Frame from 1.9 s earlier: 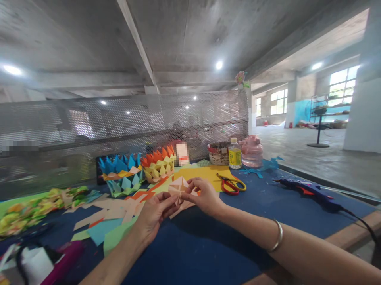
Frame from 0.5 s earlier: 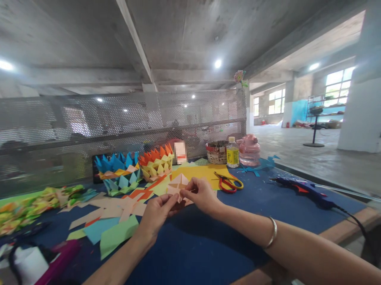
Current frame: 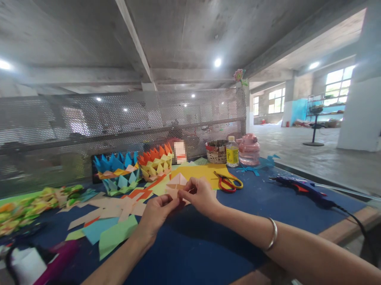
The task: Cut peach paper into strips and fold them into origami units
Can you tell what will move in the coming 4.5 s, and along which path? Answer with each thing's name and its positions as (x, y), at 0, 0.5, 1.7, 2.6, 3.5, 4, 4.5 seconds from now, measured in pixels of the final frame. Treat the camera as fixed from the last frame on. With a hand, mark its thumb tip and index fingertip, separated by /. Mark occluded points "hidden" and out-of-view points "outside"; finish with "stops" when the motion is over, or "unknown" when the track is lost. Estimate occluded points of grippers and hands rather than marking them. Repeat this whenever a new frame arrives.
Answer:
left hand: (184, 198)/(183, 201) (182, 198)/(182, 198) (184, 201)/(183, 203) (174, 190)/(162, 183) (176, 197)/(172, 198) stops
right hand: (181, 193)/(186, 194) (180, 194)/(186, 183) (179, 196)/(184, 179) (175, 197)/(179, 205) (176, 201)/(181, 209) (174, 202)/(180, 210) (173, 202)/(179, 210)

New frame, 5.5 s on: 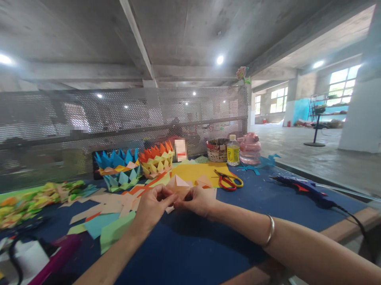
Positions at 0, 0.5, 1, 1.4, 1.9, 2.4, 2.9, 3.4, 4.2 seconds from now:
left hand: (179, 194)/(172, 197) (176, 191)/(166, 180) (174, 190)/(168, 179) (180, 195)/(177, 197) (179, 195)/(176, 195) (177, 194)/(172, 195) (179, 193)/(177, 196) (178, 194)/(179, 193) (174, 191)/(179, 191)
right hand: (172, 205)/(177, 210) (172, 203)/(177, 208) (172, 203)/(178, 208) (173, 201)/(179, 209) (182, 188)/(186, 182) (179, 194)/(179, 190) (178, 197)/(179, 195) (178, 192)/(180, 190) (180, 191)/(176, 190)

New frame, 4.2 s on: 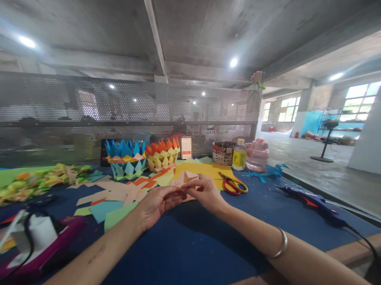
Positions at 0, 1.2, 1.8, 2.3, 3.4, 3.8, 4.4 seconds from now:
folded peach origami paper: (186, 181) (187, 181) (188, 184) (186, 185) (184, 185) (181, 186) (180, 188)
left hand: (179, 188)/(185, 189) (184, 187)/(182, 191) (184, 189)/(183, 193) (185, 192)/(182, 195) (184, 191)/(184, 189) (182, 191)/(179, 194) (185, 195)/(184, 194)
right hand: (185, 189)/(182, 187) (183, 187)/(192, 175) (182, 192)/(191, 175) (182, 194)/(189, 177) (185, 188)/(190, 176) (187, 184)/(188, 181) (184, 194)/(182, 186)

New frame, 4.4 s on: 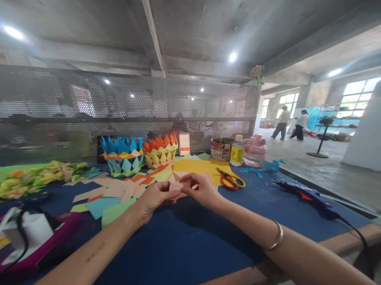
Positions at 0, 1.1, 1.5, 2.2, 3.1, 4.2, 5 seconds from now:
folded peach origami paper: (177, 184) (182, 175) (182, 175) (181, 178) (183, 179) (180, 176) (180, 180)
left hand: (183, 190)/(182, 189) (181, 184)/(183, 189) (178, 184)/(182, 188) (181, 182)/(183, 188) (182, 185)/(178, 191) (180, 181)/(176, 183) (181, 191)/(180, 195)

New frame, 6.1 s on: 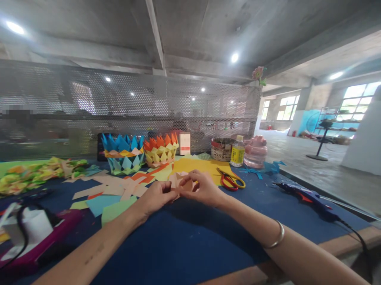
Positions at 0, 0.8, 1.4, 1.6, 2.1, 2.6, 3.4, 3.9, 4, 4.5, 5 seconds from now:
folded peach origami paper: (179, 183) (184, 178) (186, 175) (186, 175) (187, 176) (186, 176) (187, 182) (187, 183) (184, 182) (178, 177) (182, 176)
left hand: (182, 192)/(180, 196) (181, 187)/(181, 186) (178, 184)/(183, 184) (177, 184)/(182, 184) (176, 185)/(181, 185) (178, 183)/(181, 183) (181, 184)/(180, 188) (179, 188)/(176, 190) (178, 185)/(175, 188) (175, 179)/(171, 184) (181, 184)/(181, 185)
right hand: (180, 191)/(182, 185) (181, 185)/(183, 184) (181, 184)/(180, 182) (183, 184)/(180, 183) (184, 186)/(178, 183) (185, 186)/(178, 186) (179, 188)/(187, 171) (178, 191)/(184, 179) unknown

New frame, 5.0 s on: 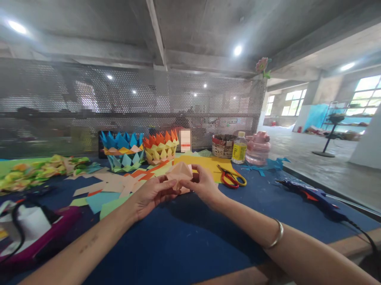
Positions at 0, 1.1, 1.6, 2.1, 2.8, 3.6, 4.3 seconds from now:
right hand: (180, 181)/(186, 169) (181, 184)/(182, 185) (183, 184)/(183, 186) (184, 181)/(184, 184) (191, 172)/(190, 166) (184, 177)/(185, 173) (181, 181)/(182, 181)

